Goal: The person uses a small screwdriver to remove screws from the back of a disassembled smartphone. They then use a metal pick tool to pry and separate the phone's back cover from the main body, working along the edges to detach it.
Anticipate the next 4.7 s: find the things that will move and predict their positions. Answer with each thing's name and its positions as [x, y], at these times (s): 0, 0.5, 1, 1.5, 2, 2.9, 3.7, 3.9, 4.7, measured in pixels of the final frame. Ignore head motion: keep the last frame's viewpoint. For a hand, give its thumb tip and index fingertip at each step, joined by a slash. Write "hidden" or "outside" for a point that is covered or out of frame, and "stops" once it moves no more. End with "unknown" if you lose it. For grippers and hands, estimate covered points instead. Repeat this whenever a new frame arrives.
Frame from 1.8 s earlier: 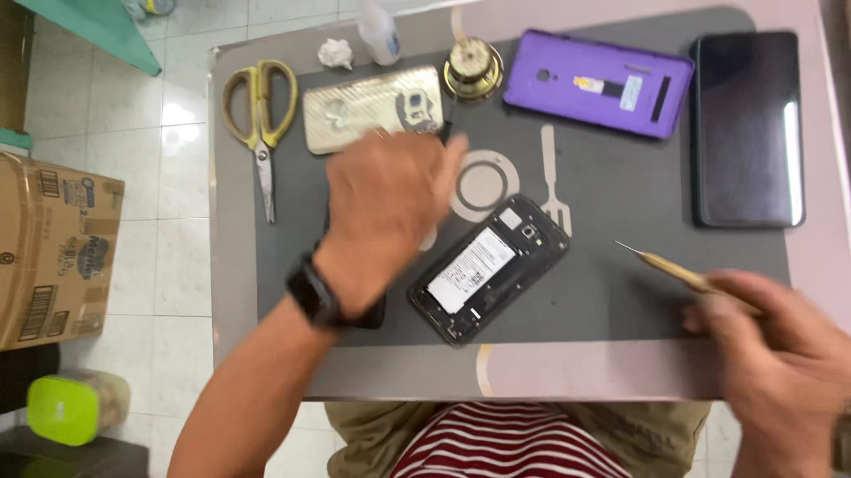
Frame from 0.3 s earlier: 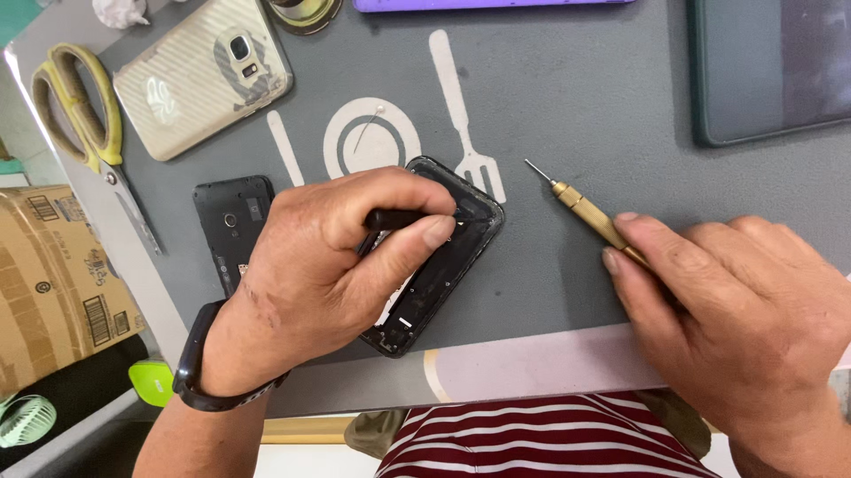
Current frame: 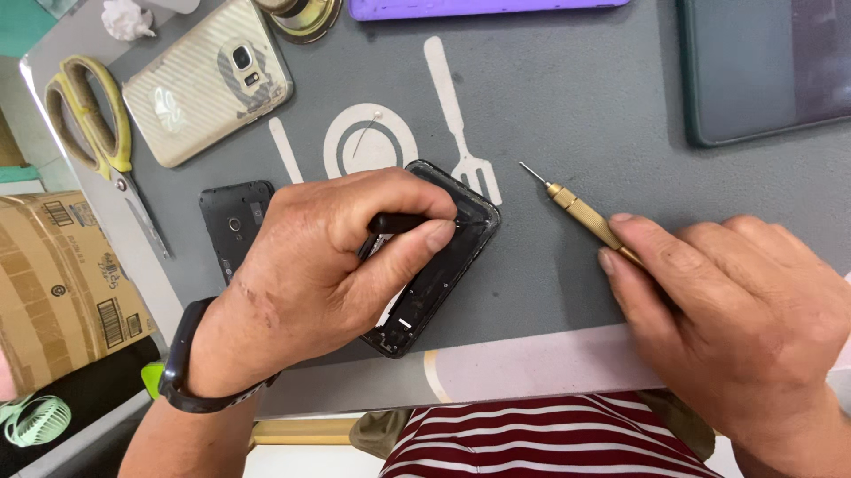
black Samsung phone with exposed battery: [429, 266] [396, 325] [350, 313] [348, 273] [331, 269] [327, 265] [316, 270] [290, 277] [336, 275]
black-handled metal pick tool: [406, 222] [470, 278] [535, 336] [595, 214] [555, 292] [538, 290] [542, 280] [542, 272] [501, 261]
left hand: [444, 227]/[441, 222] [431, 244]/[430, 241] outside/[539, 370] [436, 290]/[346, 221] [398, 300]/[376, 242] [391, 292]/[375, 242] [370, 277]/[370, 251] [336, 268]/[357, 267] [385, 282]/[380, 258]
right hand: [613, 236]/[621, 228] [614, 243]/[621, 241] [559, 366]/[536, 403] [578, 234]/[562, 245] [547, 304]/[547, 263] [533, 300]/[535, 276] [551, 288]/[569, 338] [551, 278]/[552, 285] [514, 252]/[540, 272]

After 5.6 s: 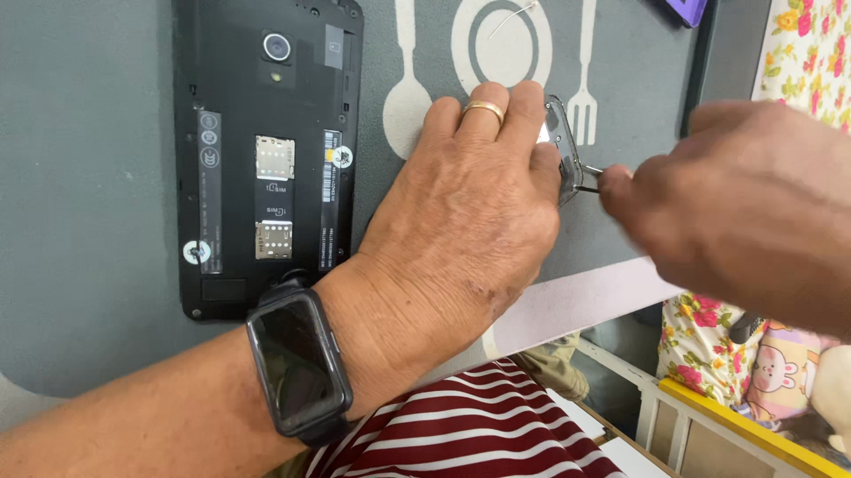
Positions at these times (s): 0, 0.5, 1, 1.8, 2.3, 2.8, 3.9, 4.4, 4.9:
black Samsung phone with exposed battery: [560, 153] [557, 159] [551, 168] [532, 159] [535, 164] [547, 158] [547, 162] [549, 172] [564, 187]
black-handled metal pick tool: [594, 190] [589, 194] [641, 222] [709, 258] [656, 261] [631, 236] [611, 216] [614, 213] [620, 215]
left hand: [513, 207]/[518, 162] [518, 192]/[521, 158] [513, 219]/[529, 165] [538, 217]/[575, 164] [533, 215]/[573, 158] [522, 197]/[613, 99] [530, 205]/[597, 99] [534, 229]/[586, 113] [535, 232]/[627, 116]
right hand: [661, 207]/[667, 213] [675, 209]/[674, 232] [646, 189]/[680, 216] [686, 250]/[662, 255] [650, 257]/[637, 247] [632, 226]/[621, 231] [631, 217]/[614, 234] [635, 213]/[619, 235] [643, 224]/[632, 248]

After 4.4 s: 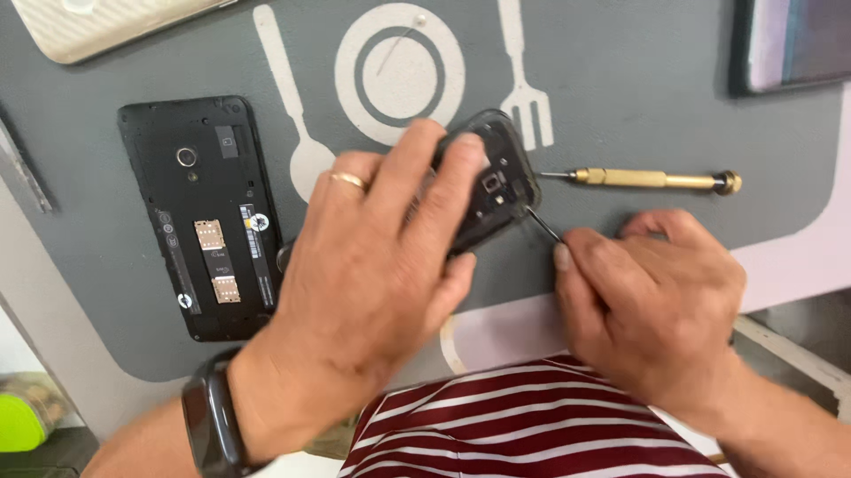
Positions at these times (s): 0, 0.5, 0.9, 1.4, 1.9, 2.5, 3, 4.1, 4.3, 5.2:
black Samsung phone with exposed battery: [452, 206] [454, 227] [452, 219] [465, 206] [453, 207] [451, 207] [450, 208] [458, 207] [457, 206] [451, 210]
black-handled metal pick tool: [556, 238] [567, 238] [575, 238] [567, 231] [545, 221] [546, 222] [543, 223] [538, 227] [545, 223] [543, 221]
left hand: [461, 259]/[466, 143] [462, 262]/[480, 154] [460, 264]/[484, 163] [462, 260]/[484, 145] [460, 260]/[469, 146] stops
right hand: [575, 238]/[568, 260] [591, 250]/[594, 274] [594, 241]/[578, 243] [588, 240]/[583, 232] [576, 241]/[556, 221] [578, 245]/[560, 223] [572, 245]/[558, 223] [569, 255]/[553, 230] [569, 243]/[562, 231] [572, 247]/[560, 225]

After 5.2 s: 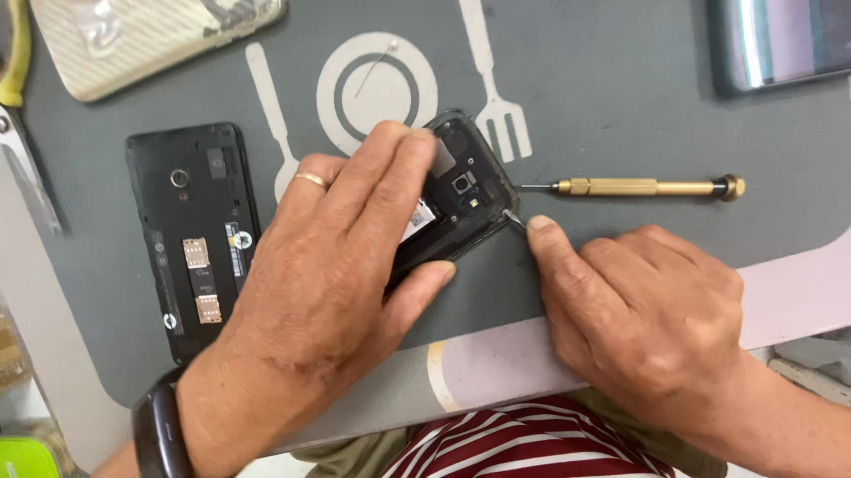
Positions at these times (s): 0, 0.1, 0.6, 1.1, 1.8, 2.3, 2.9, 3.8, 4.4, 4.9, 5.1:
black-handled metal pick tool: [520, 224] [522, 226] [521, 225] [520, 222] [517, 223] [517, 210] [555, 217] [540, 220] [538, 215] [592, 232] [575, 223]
left hand: [444, 275]/[427, 148] [441, 276]/[424, 142] [442, 270]/[422, 136] [440, 271]/[426, 137] [440, 268]/[431, 135] [440, 265]/[432, 136] [449, 261]/[426, 127] [440, 263]/[455, 147] [438, 261]/[466, 143] [444, 254]/[446, 127] [441, 255]/[460, 133]
right hand: [553, 250]/[538, 228] [554, 257]/[538, 230] [556, 250]/[539, 230] [548, 249]/[537, 229] [548, 246]/[532, 228] [541, 236]/[533, 216] [577, 232]/[572, 231] [563, 217]/[578, 258] [579, 232]/[598, 274] [610, 248]/[601, 264] [596, 227]/[582, 216]

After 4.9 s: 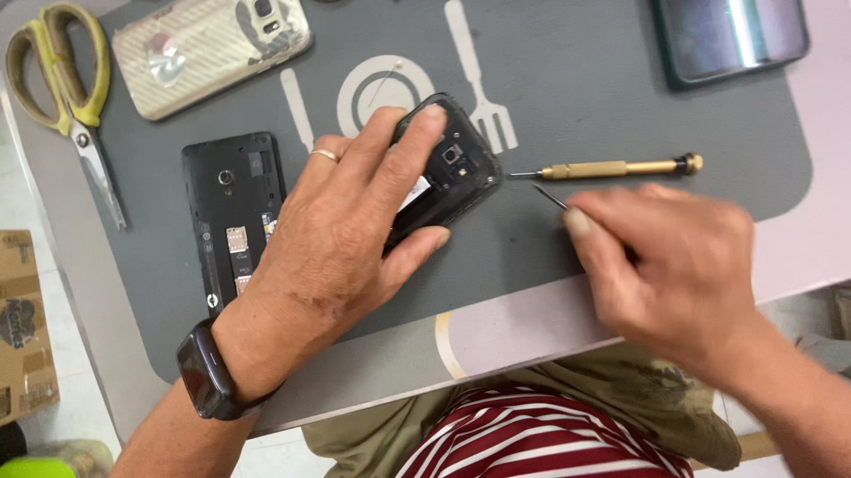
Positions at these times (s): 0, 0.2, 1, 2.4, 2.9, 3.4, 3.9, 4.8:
black Samsung phone with exposed battery: [415, 193] [425, 191] [430, 189] [425, 210] [418, 193] stops
black-handled metal pick tool: [561, 204] [547, 198] [520, 199] hidden hidden [538, 167] [517, 183] [516, 182]
left hand: [441, 235]/[433, 120] [439, 237]/[444, 124] [438, 241]/[456, 138] [469, 227]/[372, 153] [466, 223]/[392, 140] [465, 229]/[411, 122] [456, 242]/[417, 131] [456, 242]/[430, 130]
right hand: [576, 215]/[573, 232] [565, 200]/[553, 192] [543, 202]/[534, 200] [501, 199]/[500, 188] [515, 181]/[503, 184] [564, 173]/[547, 165] [533, 176]/[532, 195] [534, 186]/[529, 185]

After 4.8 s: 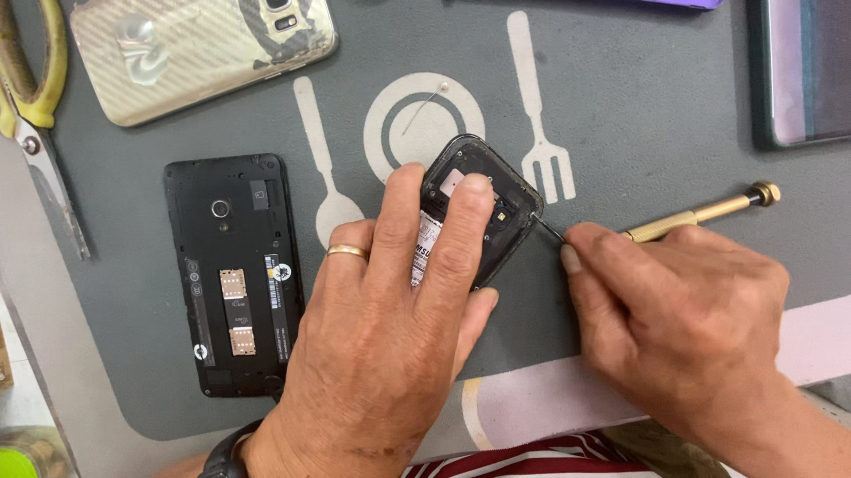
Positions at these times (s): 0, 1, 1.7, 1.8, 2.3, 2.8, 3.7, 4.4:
black Samsung phone with exposed battery: [455, 246] [450, 261] [453, 275] [452, 280] [443, 267] [439, 260] [380, 306] [421, 299]
black-handled metal pick tool: [558, 236] [541, 272] [542, 369] [552, 352] [590, 285] [616, 241] hidden [403, 15]
left hand: [481, 294]/[477, 184] [465, 279]/[479, 196] [474, 291]/[462, 203] [477, 297]/[453, 199] [467, 304]/[429, 182] [468, 311]/[432, 205] [447, 310]/[397, 211] [469, 318]/[424, 204]
right hand: [580, 244]/[573, 241] [576, 258]/[593, 296] [553, 283]/[552, 245] [561, 285]/[553, 242] [675, 226]/[657, 222] [616, 279]/[603, 255] outside [523, 80]/[544, 107]

